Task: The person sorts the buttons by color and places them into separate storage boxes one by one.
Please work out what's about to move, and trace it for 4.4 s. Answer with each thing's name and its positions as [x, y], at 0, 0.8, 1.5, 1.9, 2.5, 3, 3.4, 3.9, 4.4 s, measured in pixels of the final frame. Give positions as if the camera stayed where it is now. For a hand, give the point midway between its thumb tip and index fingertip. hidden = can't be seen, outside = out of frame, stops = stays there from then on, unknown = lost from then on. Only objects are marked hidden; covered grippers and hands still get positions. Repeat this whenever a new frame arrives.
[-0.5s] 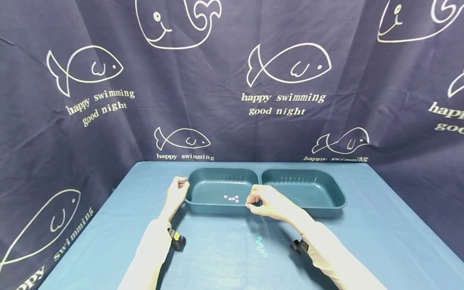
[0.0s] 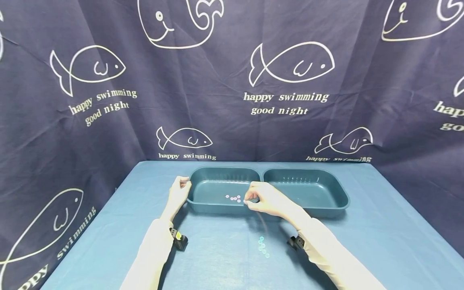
pink button: [245, 201] [241, 196] [240, 192] [240, 190] [240, 188] [242, 188] [242, 188] [244, 197] [244, 197]
right hand: [251, 204] [246, 198] [245, 193] [244, 192] [245, 190] stops

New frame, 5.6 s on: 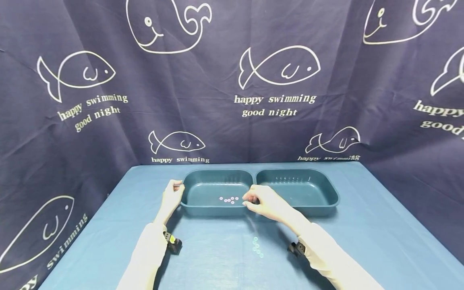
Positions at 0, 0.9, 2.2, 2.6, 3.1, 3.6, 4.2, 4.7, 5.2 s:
turquoise button: [256, 238] [256, 238] [256, 238] [256, 238] [256, 238] [256, 238] [256, 237] [255, 233] [259, 219]
right hand: [248, 204] [255, 219] [260, 230] [262, 235] [262, 239] [262, 240] [261, 239] [260, 235] [264, 221]

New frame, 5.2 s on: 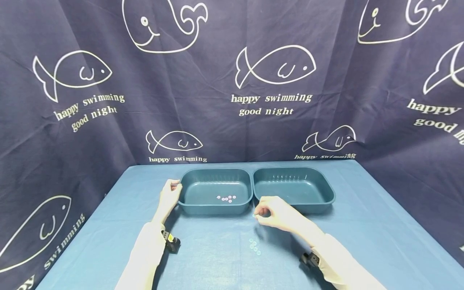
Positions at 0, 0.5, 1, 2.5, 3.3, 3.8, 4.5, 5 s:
turquoise button: [256, 217] [257, 203] [264, 194] [277, 190] [275, 202] stops
right hand: [261, 218] [262, 205] [270, 196] [282, 192] [282, 192] [277, 194] [267, 202] [259, 214]

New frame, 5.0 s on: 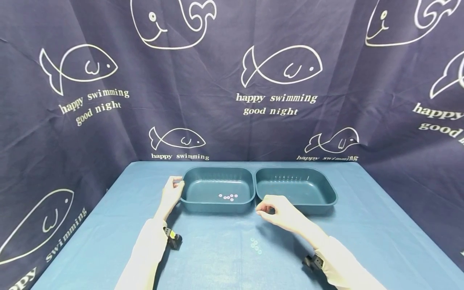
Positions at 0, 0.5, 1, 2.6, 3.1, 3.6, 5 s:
turquoise button: [252, 239] [252, 239] [252, 239] [252, 239] [252, 238] [251, 236] [258, 206]
right hand: [262, 214] [258, 221] [257, 225] [258, 239] [258, 241] [257, 237] [264, 207]

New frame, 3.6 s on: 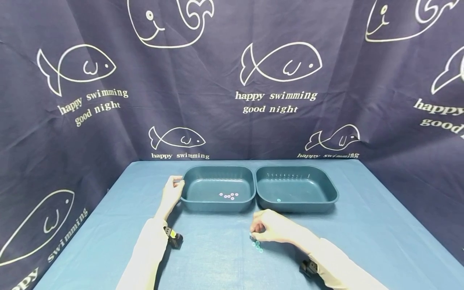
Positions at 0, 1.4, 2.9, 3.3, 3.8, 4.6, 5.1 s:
turquoise button: [252, 234] [258, 205] [274, 191] [277, 191] [281, 190] [285, 190] [283, 196]
right hand: [257, 236] [264, 206] [279, 193] [283, 193] [288, 192] [291, 191] [291, 190]

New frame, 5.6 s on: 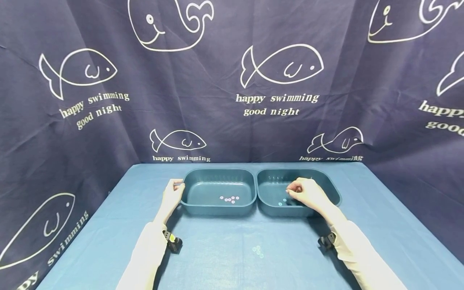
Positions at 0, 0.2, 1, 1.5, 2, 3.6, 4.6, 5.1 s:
turquoise button: [258, 247] [258, 247] [258, 247] [258, 247] [258, 247] [258, 246] [257, 242] [258, 238]
right hand: [292, 192] [290, 192] [274, 209] [266, 223] [261, 231] [263, 248] [263, 246] [262, 240]

